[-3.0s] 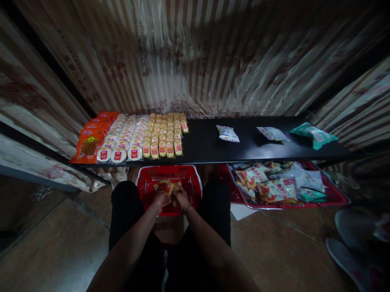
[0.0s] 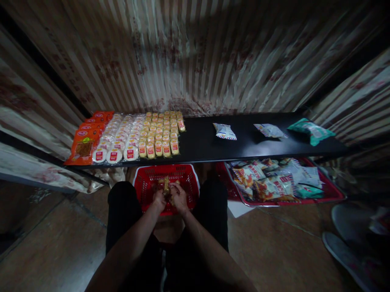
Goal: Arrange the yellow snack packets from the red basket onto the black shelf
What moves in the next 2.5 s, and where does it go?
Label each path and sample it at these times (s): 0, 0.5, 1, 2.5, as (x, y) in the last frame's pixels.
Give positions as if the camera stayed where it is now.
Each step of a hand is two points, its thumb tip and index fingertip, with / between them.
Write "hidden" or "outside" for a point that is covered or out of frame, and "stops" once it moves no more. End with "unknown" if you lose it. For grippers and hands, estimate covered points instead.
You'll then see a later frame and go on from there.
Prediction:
yellow snack packet with red label: (166, 187) (167, 183) (171, 184) (183, 173)
left hand: (165, 190)/(164, 190) (167, 187)/(165, 186) (167, 188)/(168, 185) (178, 181)/(180, 175)

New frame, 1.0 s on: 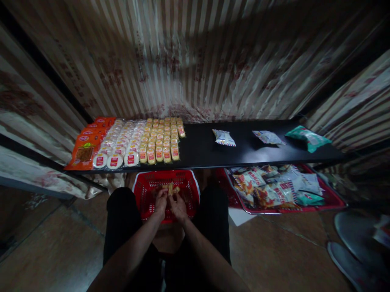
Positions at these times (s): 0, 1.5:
yellow snack packet with red label: (171, 190) (183, 179)
left hand: (167, 194)/(168, 191) (179, 187)/(181, 181)

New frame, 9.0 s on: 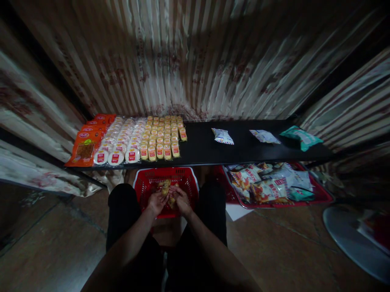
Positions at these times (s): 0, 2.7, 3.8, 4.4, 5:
yellow snack packet with red label: (165, 189) (168, 193) (171, 186) (182, 176) (191, 156)
left hand: (163, 193)/(163, 188) (162, 200)/(167, 189) (170, 190)/(169, 183) (178, 182)/(178, 175) (187, 165)/(189, 158)
right hand: (171, 191)/(171, 188) (174, 189)/(175, 190) (172, 192)/(174, 189) (184, 182)/(184, 180) (193, 162)/(192, 162)

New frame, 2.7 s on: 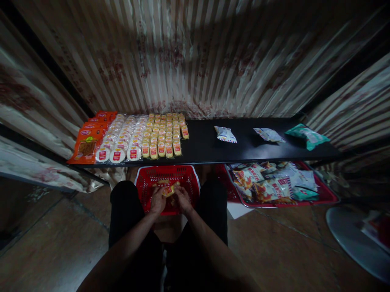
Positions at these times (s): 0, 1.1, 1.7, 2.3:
yellow snack packet with red label: (169, 191) (172, 184) (183, 175) (193, 154)
left hand: (164, 198)/(168, 187) (172, 188)/(170, 181) (179, 180)/(180, 173) (189, 163)/(191, 157)
right hand: (175, 188)/(176, 188) (174, 190)/(176, 187) (185, 181)/(186, 179) (195, 160)/(194, 160)

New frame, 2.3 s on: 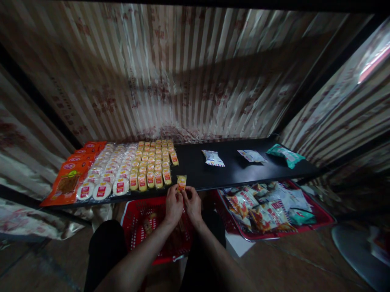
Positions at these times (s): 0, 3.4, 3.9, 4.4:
yellow snack packet with red label: (182, 182) (175, 165) stops
left hand: (178, 193)/(180, 186) (179, 167)/(174, 162) stops
right hand: (184, 190)/(184, 189) (170, 164)/(170, 161) unknown

